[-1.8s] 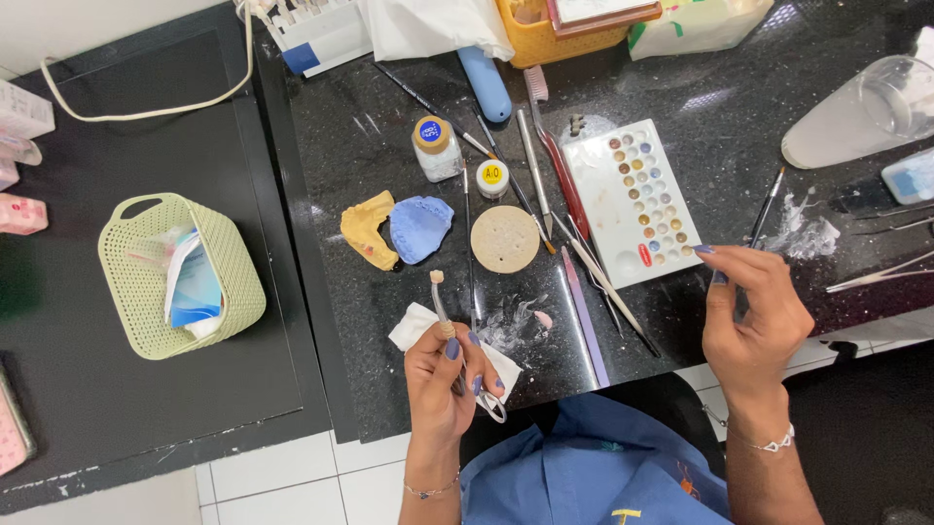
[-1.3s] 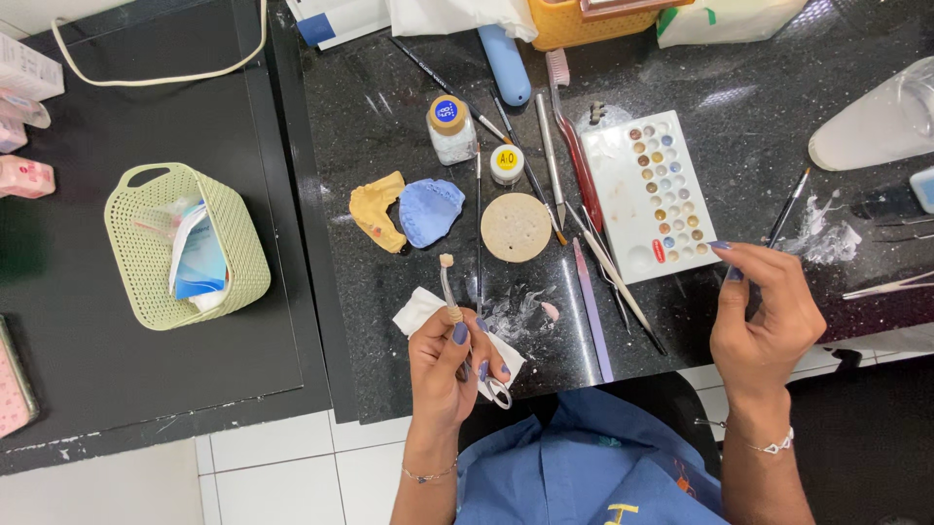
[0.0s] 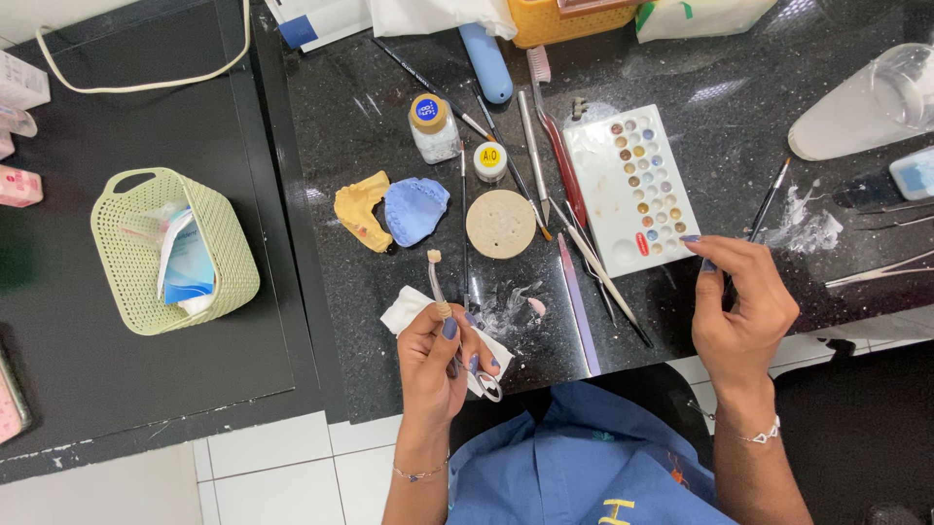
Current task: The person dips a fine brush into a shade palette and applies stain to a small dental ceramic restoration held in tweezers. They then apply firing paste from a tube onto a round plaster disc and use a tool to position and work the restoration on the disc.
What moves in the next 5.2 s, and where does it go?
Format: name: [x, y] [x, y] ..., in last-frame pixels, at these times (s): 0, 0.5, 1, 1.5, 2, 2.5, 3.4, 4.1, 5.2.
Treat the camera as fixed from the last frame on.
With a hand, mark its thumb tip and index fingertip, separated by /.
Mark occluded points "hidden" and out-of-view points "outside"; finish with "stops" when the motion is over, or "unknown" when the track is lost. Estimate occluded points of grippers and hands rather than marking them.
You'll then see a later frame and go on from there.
steel locking forceps with ceramic crown: [448, 325] [451, 325] [450, 322] [449, 322] [446, 322] [446, 320] [426, 324] [435, 321] [437, 326]
left hand: [449, 323]/[467, 322] [451, 322]/[469, 321] [450, 320]/[468, 318] [449, 321]/[466, 319] [446, 322]/[464, 317] [446, 319]/[463, 315] [429, 325]/[445, 320] [437, 321]/[453, 315] [440, 325]/[456, 321]
right hand: [710, 265]/[699, 249] [703, 265]/[689, 246] [698, 272]/[790, 232] [666, 349]/[620, 321] [686, 311]/[673, 269] [897, 250]/[882, 231] outside [606, 291]/[610, 265] [590, 323]/[585, 280]

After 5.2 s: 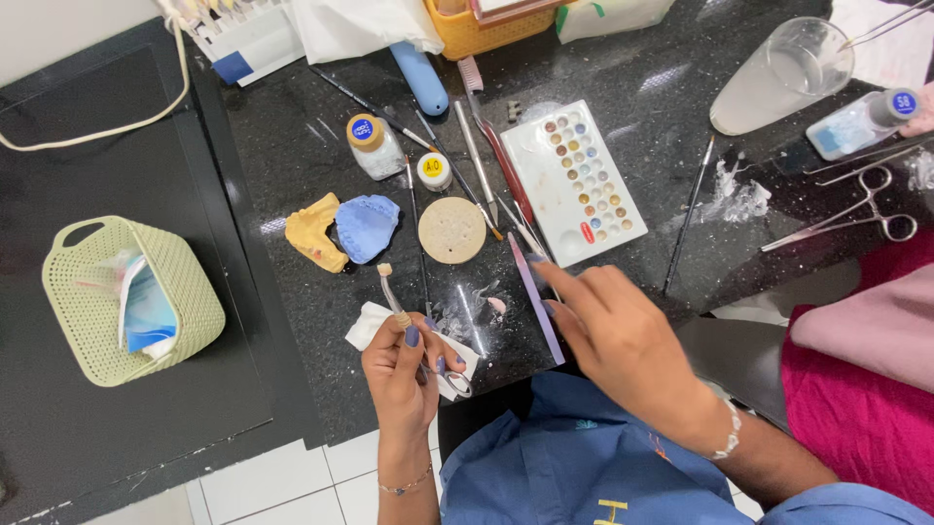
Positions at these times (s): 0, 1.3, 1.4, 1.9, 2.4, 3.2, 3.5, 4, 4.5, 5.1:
steel locking forceps with ceramic crown: [410, 334] [416, 322] [418, 321] [423, 327] [422, 331] [420, 330] [421, 329] [422, 331] [423, 347] [422, 357]
left hand: [413, 333]/[428, 327] [415, 318]/[434, 315] [417, 318]/[435, 316] [423, 327]/[442, 322] [424, 332]/[441, 325] [423, 330]/[440, 324] [422, 330]/[440, 324] [422, 333]/[442, 328] [425, 347]/[443, 344] [422, 355]/[444, 356]
right hand: [553, 310]/[542, 270] [574, 342]/[546, 315] [593, 325]/[572, 300] [651, 276]/[634, 260] [652, 276]/[633, 261] [497, 315]/[464, 268] [525, 333]/[487, 287] [578, 317]/[548, 277] [609, 244]/[597, 221] [553, 230]/[541, 222]

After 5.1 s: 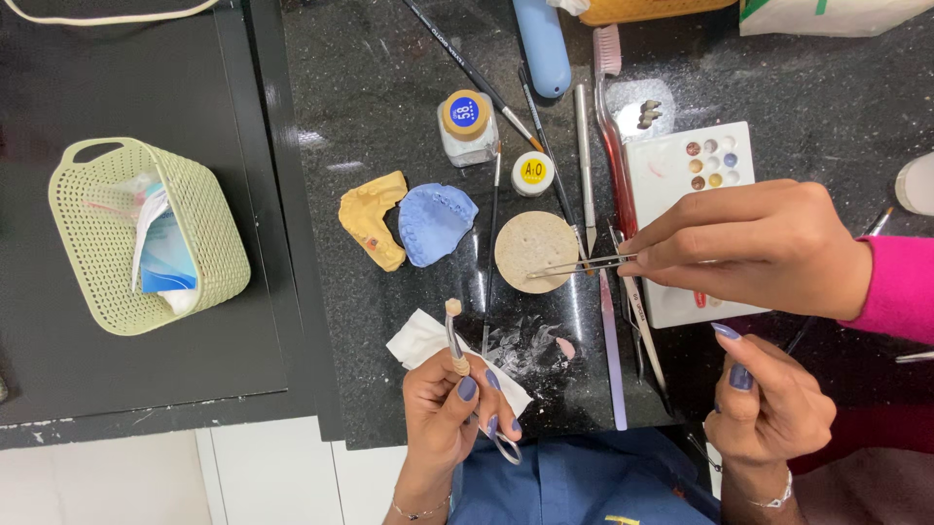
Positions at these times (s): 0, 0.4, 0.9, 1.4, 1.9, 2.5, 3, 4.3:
steel locking forceps with ceramic crown: [466, 378] [468, 372] [476, 363] [476, 365] [478, 360] [477, 361] [479, 361] [466, 358]
left hand: [466, 379]/[489, 380] [472, 372]/[492, 373] [476, 368]/[496, 362] [478, 369]/[498, 364] [480, 364]/[500, 361] [478, 366]/[499, 360] [480, 367]/[500, 363] [469, 359]/[488, 353]
right hand: [662, 283]/[650, 271] [678, 316]/[662, 305] [664, 328]/[655, 313] [600, 329]/[599, 305] [552, 291]/[566, 213] [551, 289]/[525, 242] [555, 290]/[530, 237] [591, 292]/[644, 199]

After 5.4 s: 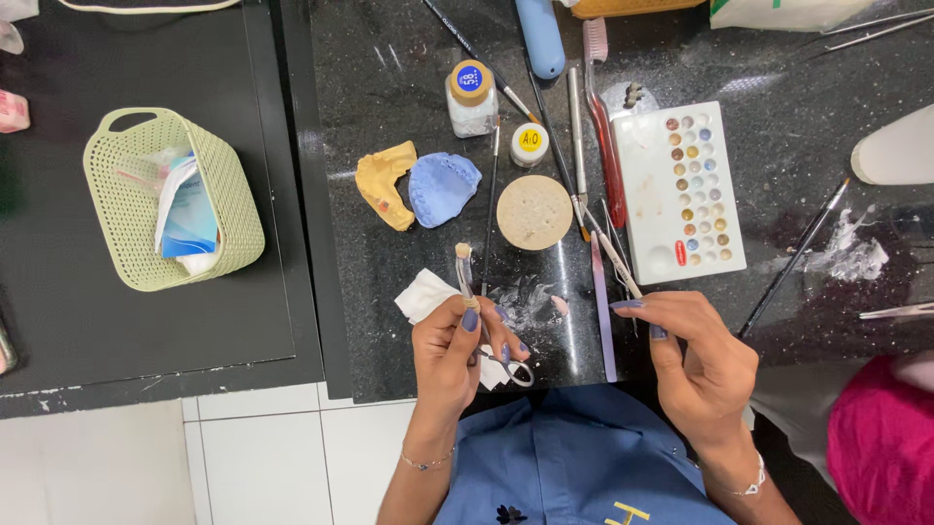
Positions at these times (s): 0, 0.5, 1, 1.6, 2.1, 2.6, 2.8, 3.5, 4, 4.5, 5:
steel locking forceps with ceramic crown: [473, 314] [461, 300] [418, 219] [457, 181] [458, 184] [394, 188] [388, 195] [449, 216] stops
blue dental cast: [444, 188] [444, 188] [444, 188] [444, 188] [444, 188] [434, 192] [434, 200] [456, 246] [449, 234] stops
firing paste syringe: hidden hidden hidden hidden hidden [907, 192] [907, 192] outside [931, 270] [855, 294] [759, 305]
small black syringe cap: hidden hidden hidden hidden hidden outside outside hidden hidden outside [907, 263]
left hand: [470, 313]/[497, 318] [455, 304]/[486, 298] [412, 240]/[416, 204] [449, 196]/[456, 159] [444, 195]/[454, 158] [385, 204]/[384, 165] [384, 214]/[383, 173] [438, 246]/[438, 199] [448, 250]/[443, 208] [448, 245]/[441, 204] [453, 238]/[433, 197]
right hand: [660, 327]/[644, 306] [693, 317]/[680, 299] [727, 307]/[720, 284] [779, 292]/[781, 266] [911, 253]/outside [448, 233]/[439, 158] [431, 239]/[432, 162] [867, 288]/outside [849, 330]/[868, 233] [763, 321]/[749, 293] [695, 336]/[682, 306]

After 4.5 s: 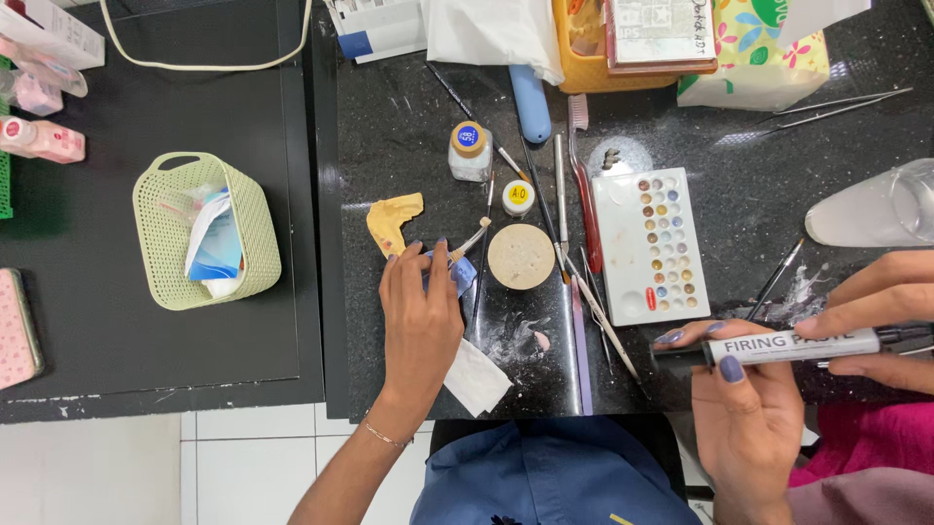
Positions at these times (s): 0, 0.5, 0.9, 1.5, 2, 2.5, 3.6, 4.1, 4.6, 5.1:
firing paste syringe: [788, 347] [714, 352] [713, 360] [655, 331] [588, 370] [606, 363] [688, 442] [742, 412] [723, 370] [543, 266]
small black syringe cap: [905, 334] [808, 325] [805, 351] [713, 280] [507, 351] [528, 338] [617, 434] [477, 338] [455, 313] [459, 318]
left hand: [447, 283]/[442, 246] [452, 276]/[435, 239] [466, 284]/[433, 240] [600, 410]/[566, 357] [540, 360]/[562, 308] [530, 341]/[541, 332] [614, 420]/[600, 457] [486, 350]/[483, 338] [454, 342]/[448, 316] [470, 350]/[468, 327]
right hand: [724, 367]/[713, 341] [668, 378]/[657, 349] [672, 368]/[653, 344] [644, 346]/[641, 292] [622, 389]/[637, 357] [649, 386]/[691, 367] [812, 494]/[763, 492] [875, 446]/[826, 432] [677, 376]/[687, 361] [522, 294]/[524, 216]

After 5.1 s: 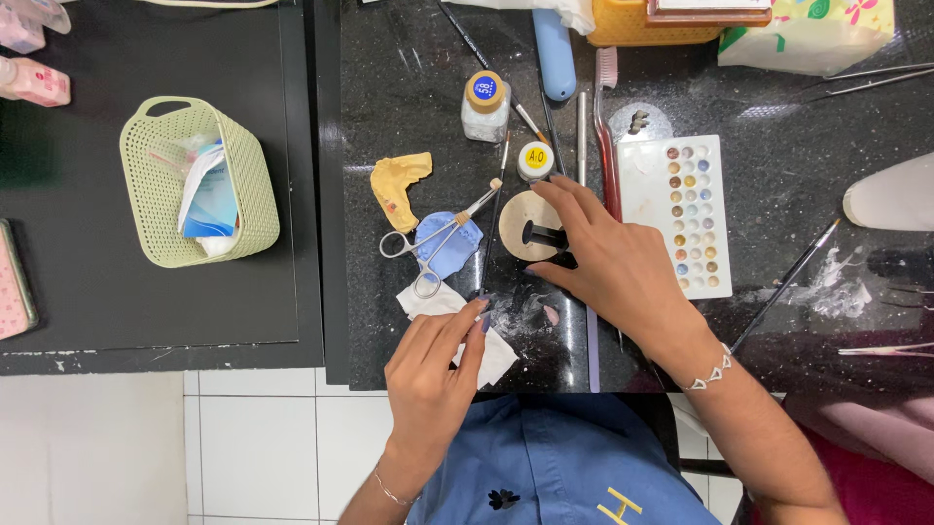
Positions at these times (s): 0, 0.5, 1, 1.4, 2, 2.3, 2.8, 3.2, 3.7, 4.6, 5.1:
round beige plaster disc: [534, 226] [561, 269] [546, 279] [559, 295] [562, 297] [566, 297] [567, 296] [567, 296] [566, 300] [566, 310] [570, 313]
firing paste syringe: [562, 241] [625, 280] [760, 303] [718, 296] [708, 298] [711, 298] [711, 299] [709, 298] [706, 304] [719, 351] [723, 371]
left hand: [479, 325]/[479, 302] [504, 278]/[518, 217] [492, 302]/[534, 219] [515, 324]/[556, 236] [517, 324]/[565, 241] [523, 326]/[575, 243] [525, 324]/[574, 240] [527, 326]/[572, 235] [529, 334]/[569, 235] [529, 351]/[565, 246] [536, 355]/[565, 250]
right hand: [536, 269]/[543, 185] [575, 317]/[581, 201] outside/[758, 309] [872, 274]/[756, 308] [860, 266]/[745, 311] [868, 274]/[748, 315] [867, 277]/[752, 309] [855, 271]/[751, 307] [853, 280]/[744, 319] [898, 401]/[747, 376] [894, 425]/[747, 402]

